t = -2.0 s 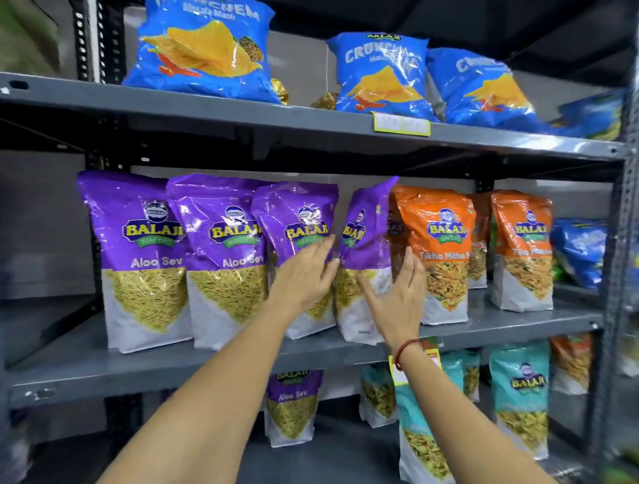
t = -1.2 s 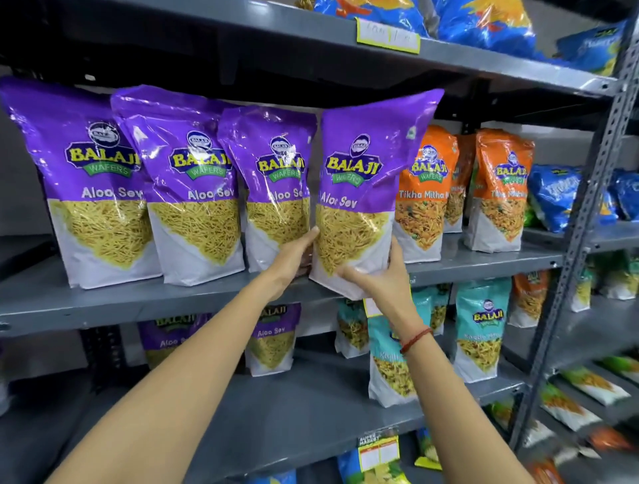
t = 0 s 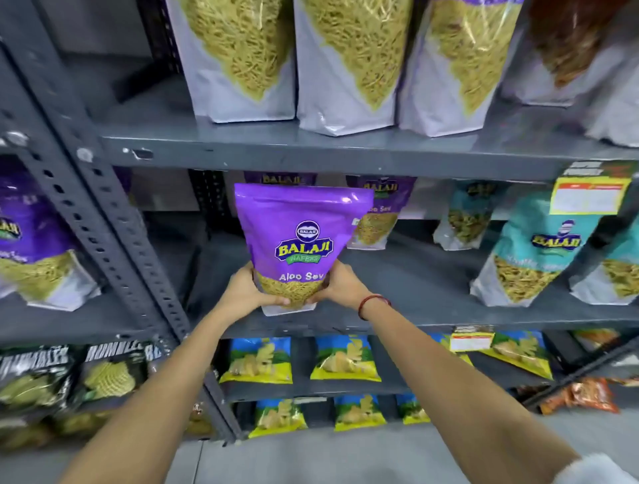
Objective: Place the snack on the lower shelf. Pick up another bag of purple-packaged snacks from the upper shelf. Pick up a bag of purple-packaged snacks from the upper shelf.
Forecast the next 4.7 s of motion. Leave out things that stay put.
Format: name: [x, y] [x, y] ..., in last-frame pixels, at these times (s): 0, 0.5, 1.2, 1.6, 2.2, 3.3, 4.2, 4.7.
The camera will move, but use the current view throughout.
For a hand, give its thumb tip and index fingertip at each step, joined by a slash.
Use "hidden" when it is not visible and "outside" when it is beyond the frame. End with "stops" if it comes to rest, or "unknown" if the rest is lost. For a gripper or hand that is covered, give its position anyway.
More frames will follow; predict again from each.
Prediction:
purple Balaji Aloo Sev bag: [461, 50] [461, 50] [461, 50] outside outside [398, 254] [388, 256] [388, 256]
purple Balaji Aloo Sev bag: [349, 48] [349, 48] [349, 48] [349, 48] [349, 48] [349, 48] [349, 48] outside
left hand: [291, 305]/[278, 271] [281, 298]/[260, 272] [334, 86]/[333, 71] [464, 105]/[438, 57] [466, 152]/[425, 86] [381, 325]/[357, 288] [401, 258]/[393, 242] [353, 106]/[306, 75]
right hand: [305, 304]/[312, 266] [302, 290]/[313, 265] [469, 54]/[482, 40] [507, 23]/[495, 52] [524, 121]/[555, 86] [396, 314]/[415, 285] [444, 222]/[450, 213] [387, 76]/[427, 37]

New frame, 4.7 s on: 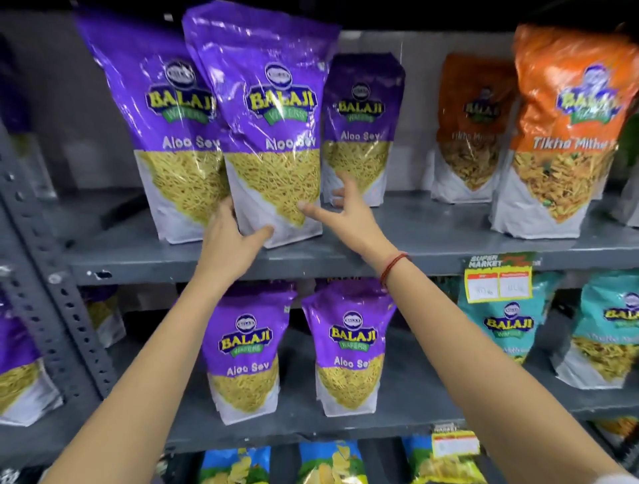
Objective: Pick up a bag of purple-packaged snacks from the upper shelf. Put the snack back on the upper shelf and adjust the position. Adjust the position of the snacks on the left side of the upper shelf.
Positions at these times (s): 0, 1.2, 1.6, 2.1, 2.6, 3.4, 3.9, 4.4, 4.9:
purple Balaji Aloo Sev bag: [272, 128] [378, 138] [380, 138] [381, 140] [379, 139] [399, 141] stops
purple Balaji Aloo Sev bag: [165, 128] [165, 128] [165, 128] [165, 128] [165, 128] [191, 138] [212, 142] stops
left hand: [276, 229]/[245, 207] [350, 247]/[348, 215] [346, 245]/[351, 215] [351, 242]/[352, 209] [347, 236]/[336, 201] [191, 239]/[172, 207] [192, 250]/[189, 202] [185, 250]/[186, 207] [187, 251]/[184, 219]
right hand: [298, 207]/[336, 175] [393, 234]/[398, 210] [405, 238]/[400, 216] [403, 247]/[402, 216] [394, 241]/[397, 206] [186, 216]/[241, 192] [215, 243]/[247, 207] [226, 249]/[249, 209] [223, 250]/[248, 209]

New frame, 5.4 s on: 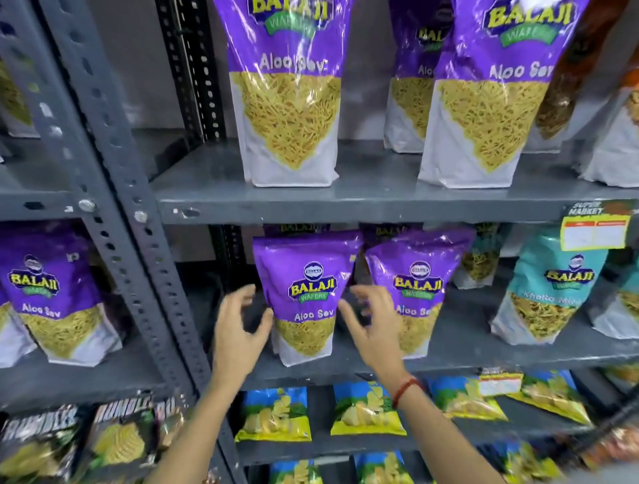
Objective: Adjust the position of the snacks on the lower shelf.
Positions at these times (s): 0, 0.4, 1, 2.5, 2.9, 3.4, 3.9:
left hand: [272, 309]/[255, 287] [300, 359]/[281, 331] [289, 356]/[278, 329] [400, 358]/[371, 323] [407, 350]/[384, 324] [404, 352]/[379, 323] [286, 361]/[254, 334]
right hand: [339, 301]/[347, 293] [311, 355]/[336, 316] [319, 358]/[328, 324] [410, 350]/[417, 319] [421, 348]/[428, 320] [418, 352]/[426, 319] [315, 366]/[336, 327]

